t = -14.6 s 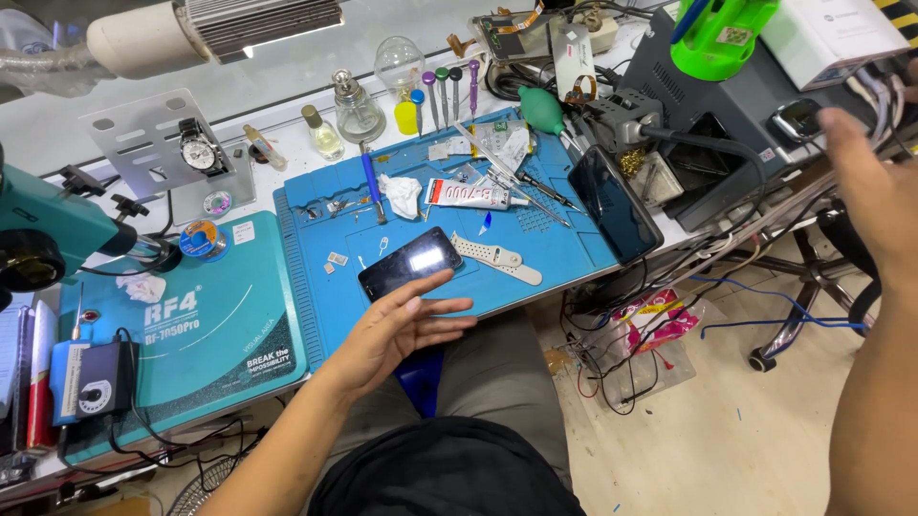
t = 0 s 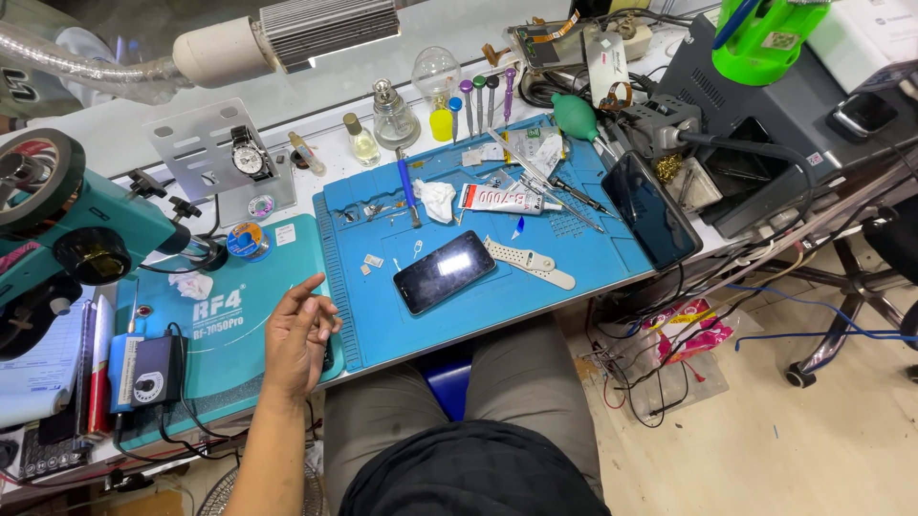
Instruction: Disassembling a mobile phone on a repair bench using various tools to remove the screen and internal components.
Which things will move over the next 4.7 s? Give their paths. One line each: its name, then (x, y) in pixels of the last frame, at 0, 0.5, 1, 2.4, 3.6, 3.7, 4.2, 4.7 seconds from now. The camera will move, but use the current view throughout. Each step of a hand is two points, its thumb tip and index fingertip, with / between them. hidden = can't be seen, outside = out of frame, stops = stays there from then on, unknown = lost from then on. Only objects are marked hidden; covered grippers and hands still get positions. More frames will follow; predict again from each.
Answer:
black smartphone: (445, 272) (445, 272) (453, 267) (406, 277) (379, 279) stops
white anti-static packet: (545, 155) (545, 155) (545, 155) (545, 155) (545, 155) (545, 155) (526, 151) (538, 171)
left hand: (312, 300)/(318, 276) (395, 305)/(395, 278) (446, 300)/(438, 234) (404, 287)/(378, 228) (389, 281)/(374, 271) (371, 279)/(368, 257) (374, 283)/(375, 253) (377, 283)/(378, 254)

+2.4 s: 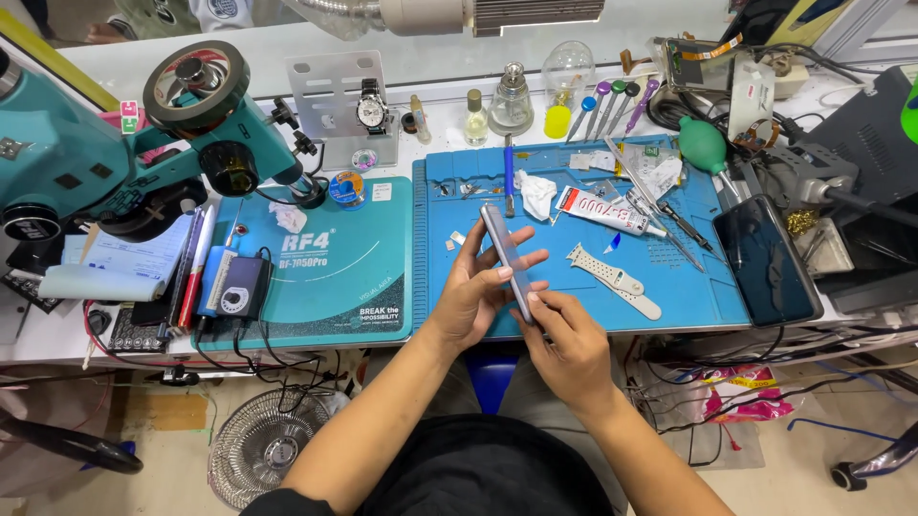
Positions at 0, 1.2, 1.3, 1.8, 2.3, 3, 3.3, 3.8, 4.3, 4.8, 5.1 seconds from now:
black smartphone: (506, 262) (473, 257) stops
white perforated watch strap: (614, 280) (614, 280) (614, 280) (614, 280) (614, 280) (614, 280) (614, 280) (578, 270) (587, 273) (584, 265) (612, 255)
left hand: (514, 272)/(493, 208) (490, 262)/(474, 249) (474, 256)/(471, 234) (474, 260)/(477, 232) stops
right hand: (518, 308)/(528, 302) (651, 203)/(646, 198) (618, 203)/(613, 199) (668, 191)/(655, 178) (672, 192)/(665, 175) (703, 177)/(703, 164) (600, 246)/(598, 233) (591, 285)/(593, 269) (598, 291)/(604, 275) (604, 286)/(607, 281) (655, 223)/(655, 219)

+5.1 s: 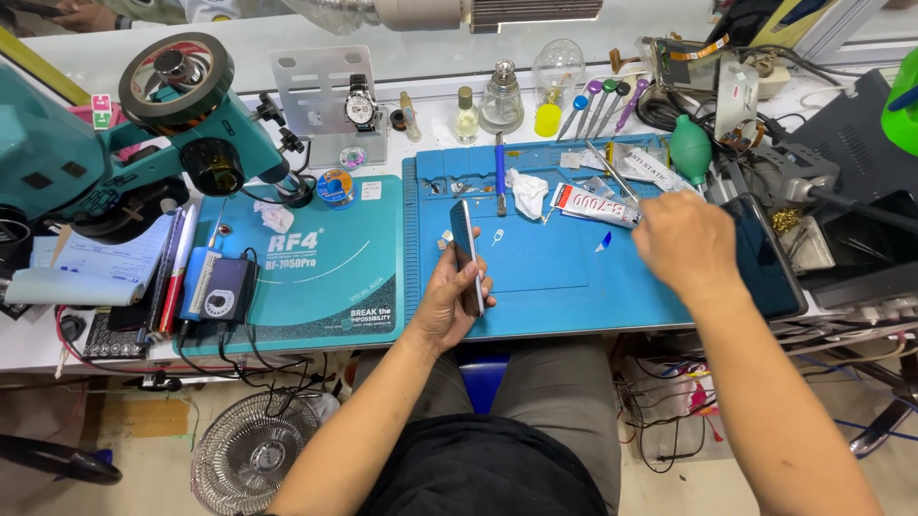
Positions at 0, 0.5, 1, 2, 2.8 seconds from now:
white perforated watch strap: (605, 255) (649, 240) (695, 224) hidden hidden
B-7000 glue tube: (594, 206) (594, 206) (594, 206) (614, 193) (580, 218)
right hand: (649, 222)/(650, 218) (609, 223)/(616, 199) (612, 223)/(614, 191) (649, 207)/(652, 187) (605, 192)/(623, 194)

